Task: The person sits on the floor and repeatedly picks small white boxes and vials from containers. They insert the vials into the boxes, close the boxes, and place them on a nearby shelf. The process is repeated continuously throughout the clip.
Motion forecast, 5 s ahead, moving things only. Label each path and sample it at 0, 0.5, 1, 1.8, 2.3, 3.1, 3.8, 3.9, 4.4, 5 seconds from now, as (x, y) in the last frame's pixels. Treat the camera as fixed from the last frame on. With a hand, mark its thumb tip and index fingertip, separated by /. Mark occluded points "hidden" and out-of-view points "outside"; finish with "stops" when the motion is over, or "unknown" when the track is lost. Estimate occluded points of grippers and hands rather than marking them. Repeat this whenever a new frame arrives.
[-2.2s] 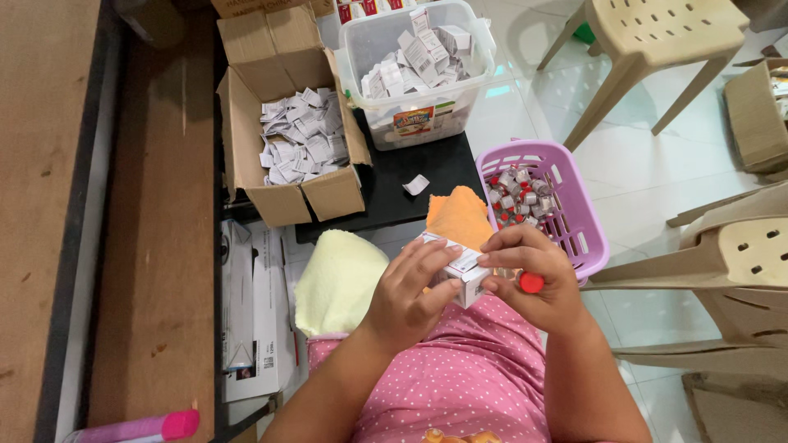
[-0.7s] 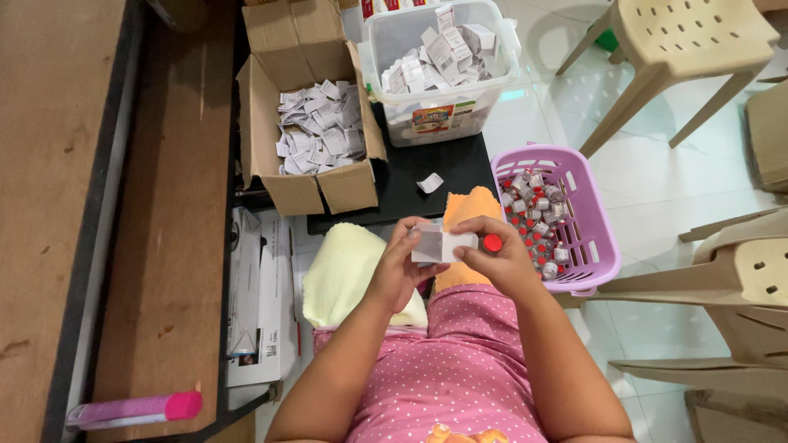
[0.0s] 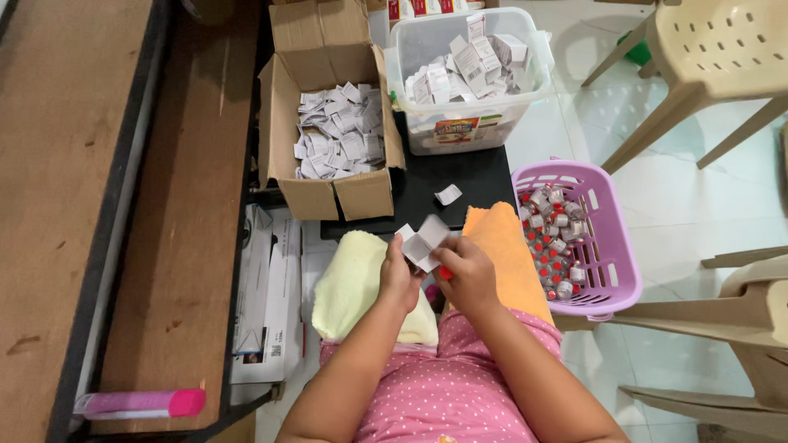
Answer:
small white medicine box: (422, 246) (453, 174) (458, 173) (443, 172) (443, 172) (443, 172) (441, 175) (441, 177) (425, 173) (428, 169)
glass vial with red cap: (443, 272) (474, 203) (473, 205) (476, 204) (442, 192) (446, 222) (493, 195) (488, 196) (442, 167) (432, 174)
folded white paper leaflet: (448, 194) (440, 198) (433, 200) (425, 186) (437, 186) (439, 214) (483, 183) (479, 184) (423, 150) (411, 159)
left hand: (395, 238)/(411, 237) (418, 178)/(423, 185) (420, 215)/(414, 204) (412, 196)/(408, 196) (433, 210)/(429, 204) (439, 236)/(430, 218) (448, 199)/(438, 170) (444, 197)/(437, 172) (431, 195)/(419, 164) (426, 191)/(417, 162)
right hand: (436, 268)/(434, 255) (451, 194)/(467, 184) (454, 195)/(469, 185) (465, 203)/(482, 189) (439, 210)/(449, 189) (441, 241)/(437, 205) (482, 194)/(496, 183) (477, 195)/(492, 183) (432, 182)/(444, 155) (426, 185)/(433, 163)

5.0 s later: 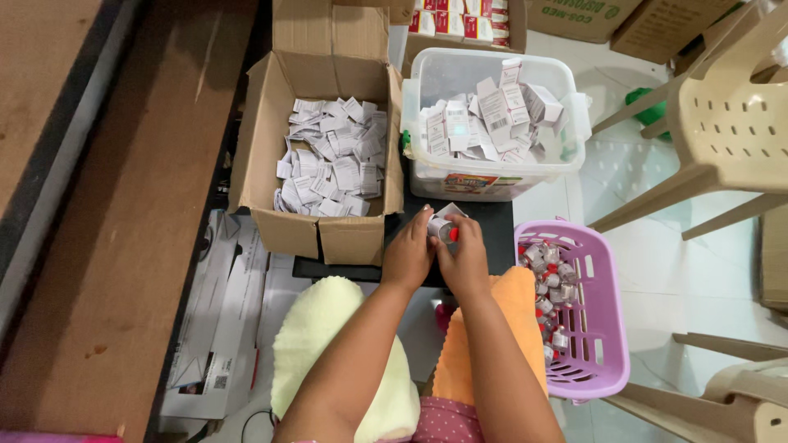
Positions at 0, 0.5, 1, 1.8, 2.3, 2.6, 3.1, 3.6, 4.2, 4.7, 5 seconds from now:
small white medicine box: (441, 223) (437, 226) (431, 225) (435, 225) (426, 230) (425, 229) (426, 227) (428, 231) (439, 231) (430, 234) (431, 234)
glass vial with red cap: (445, 230) (440, 235) (437, 228) (442, 232) (425, 239) (425, 237) (427, 236) (429, 237) hidden hidden hidden
left hand: (432, 241)/(429, 211) (429, 245)/(421, 214) (433, 249)/(415, 212) (433, 247)/(427, 225) (423, 249)/(417, 221) (420, 248)/(417, 222) (419, 248)/(416, 221) (434, 248)/(407, 218) (434, 252)/(433, 235) (429, 247)/(417, 227) (430, 247)/(418, 224)
right hand: (436, 241)/(449, 219) (432, 242)/(442, 221) (432, 238)/(440, 217) (433, 242)/(441, 219) (427, 248)/(424, 230) (425, 248)/(428, 226) (421, 249)/(430, 227) (426, 241)/(433, 233) (441, 239)/(449, 213) (440, 243)/(436, 231) (436, 245)/(434, 236)

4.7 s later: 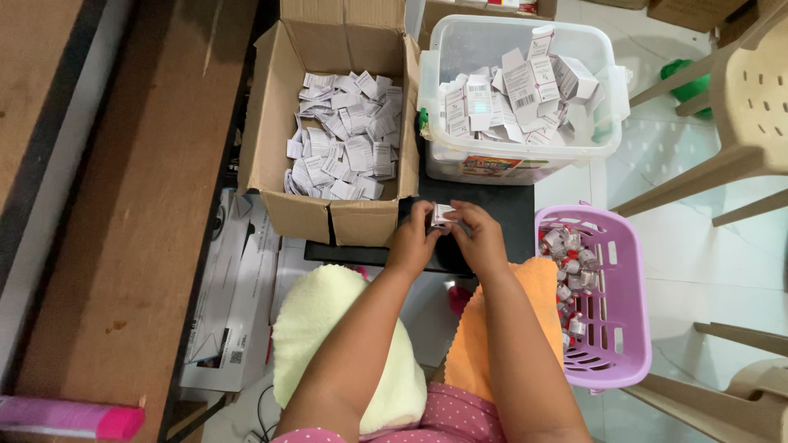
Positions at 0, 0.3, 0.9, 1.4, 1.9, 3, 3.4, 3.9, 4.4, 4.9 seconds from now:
small white medicine box: (442, 217) (443, 216) (439, 209) (436, 196) (445, 194) outside hidden hidden hidden hidden
small white medicine box: (531, 82) (531, 82) (531, 82) (531, 82) (531, 82) (531, 82) (531, 82) (531, 82) (522, 84) (550, 74)
left hand: (441, 229)/(429, 208) (441, 229)/(430, 205) (432, 221)/(431, 211) (436, 231)/(442, 209) (440, 231)/(440, 188) outside unknown
right hand: (452, 226)/(448, 213) (448, 228)/(447, 219) (444, 222)/(447, 220) (441, 206)/(443, 190) (445, 208)/(454, 190) (378, 314)/(370, 299) (391, 318)/(384, 305) (529, 112)/(558, 87) (510, 119)/(548, 81) (521, 118)/(566, 70)

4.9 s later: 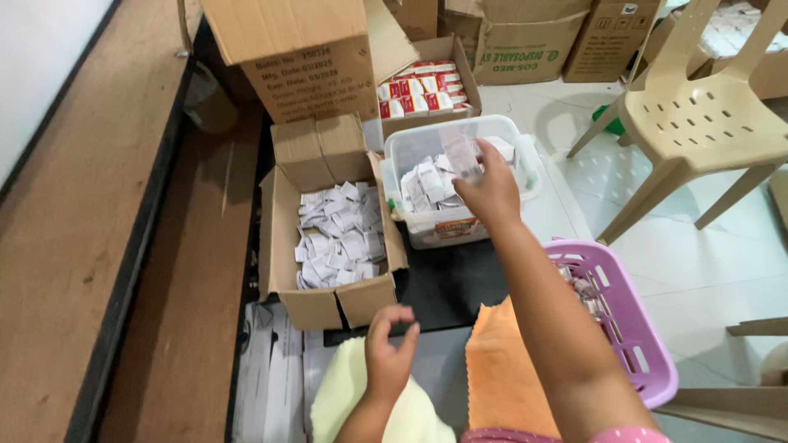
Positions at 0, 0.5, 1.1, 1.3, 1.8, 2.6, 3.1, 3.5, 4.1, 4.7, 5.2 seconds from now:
small white medicine box: (462, 154) (412, 275) (433, 277) (420, 286) (422, 284) (436, 282) (457, 285) (473, 287) stops
left hand: (418, 325)/(408, 315) (426, 289)/(401, 270) (427, 299)/(422, 276) (431, 294)/(411, 269) (425, 291)/(403, 272) (426, 289)/(413, 275) (428, 314)/(415, 295) (310, 429)/(302, 422) outside outside outside
right hand: (459, 187)/(478, 148) (432, 298)/(425, 268) (434, 285)/(432, 264) (428, 290)/(418, 268) (422, 295)/(413, 274) (428, 296)/(438, 270) (431, 278)/(435, 256) (421, 314)/(420, 307) (423, 320)/(417, 315) (437, 313)/(429, 310) (454, 306)/(445, 304)

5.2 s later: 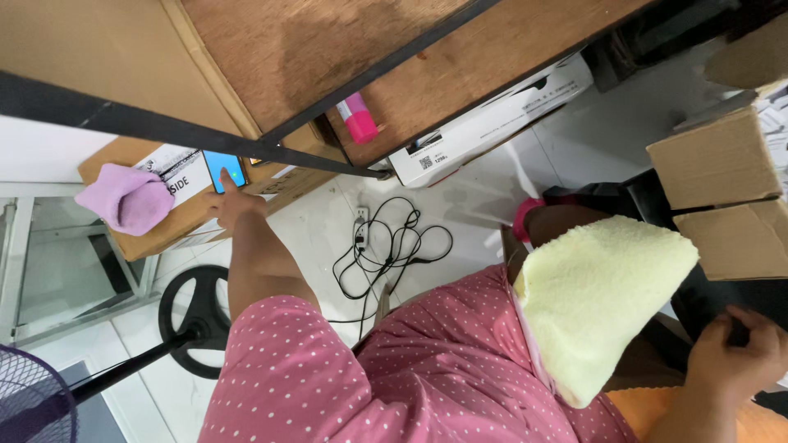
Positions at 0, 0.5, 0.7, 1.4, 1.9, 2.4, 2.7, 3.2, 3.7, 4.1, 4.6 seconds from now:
flattened white medicine box: outside outside outside outside outside outside outside outside outside outside (784, 406)
left hand: (257, 205)/(221, 170) (251, 207)/(224, 174) (251, 209)/(227, 176) (251, 210)/(224, 176) (261, 193)/(242, 188) (259, 186)/(251, 190) (330, 216)/(328, 222) (560, 218)/(554, 215) (744, 358)/(742, 345) (744, 383)/(749, 368) outside
right hand: (726, 336)/(725, 323) (723, 332)/(725, 322) (724, 331)/(725, 322) (726, 337)/(729, 326) (728, 339)/(728, 328) (717, 330)/(719, 320) (708, 328)/(712, 321) (743, 329)/(753, 325) outside outside (743, 436)/(768, 422)

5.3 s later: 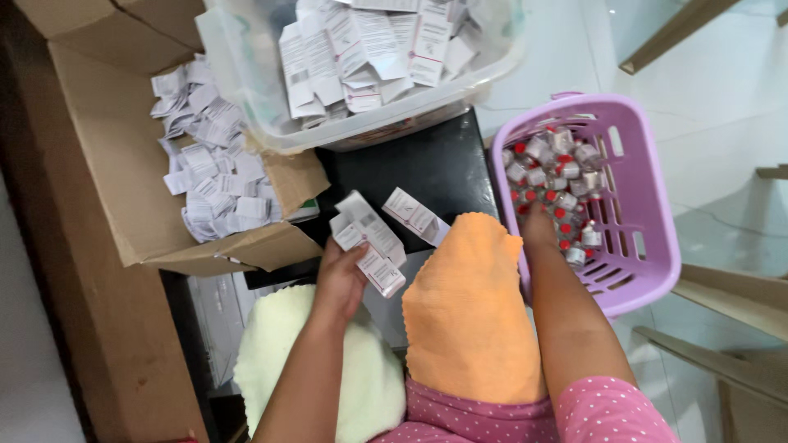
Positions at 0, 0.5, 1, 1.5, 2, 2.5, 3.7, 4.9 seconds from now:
small white medicine box: (414, 215) (414, 215) (414, 215) (414, 215) (400, 256) outside outside hidden
flattened white medicine box: (368, 242) (366, 222) (323, 266) (323, 266) (323, 266) (323, 266) (323, 266) hidden
glass vial with red cap: hidden (590, 215) (453, 289) (466, 258) (489, 248) (422, 215) (345, 201) (407, 153)
folded white paper leaflet: hidden hidden hidden hidden hidden hidden (191, 157) (332, 171)
left hand: (364, 245)/(353, 221) (377, 242)/(335, 211) (419, 311)/(388, 257) (405, 255)/(408, 207) (398, 205)/(417, 169) (308, 242)/(302, 233) (238, 180)/(228, 180) (375, 200)/(384, 172)
right hand: (524, 219)/(528, 208) (596, 211)/(602, 208) (473, 289)/(480, 271) (472, 265)/(484, 243) (495, 254)/(503, 228) (420, 193)/(419, 181) (337, 210)/(341, 178) (389, 151)/(412, 121)

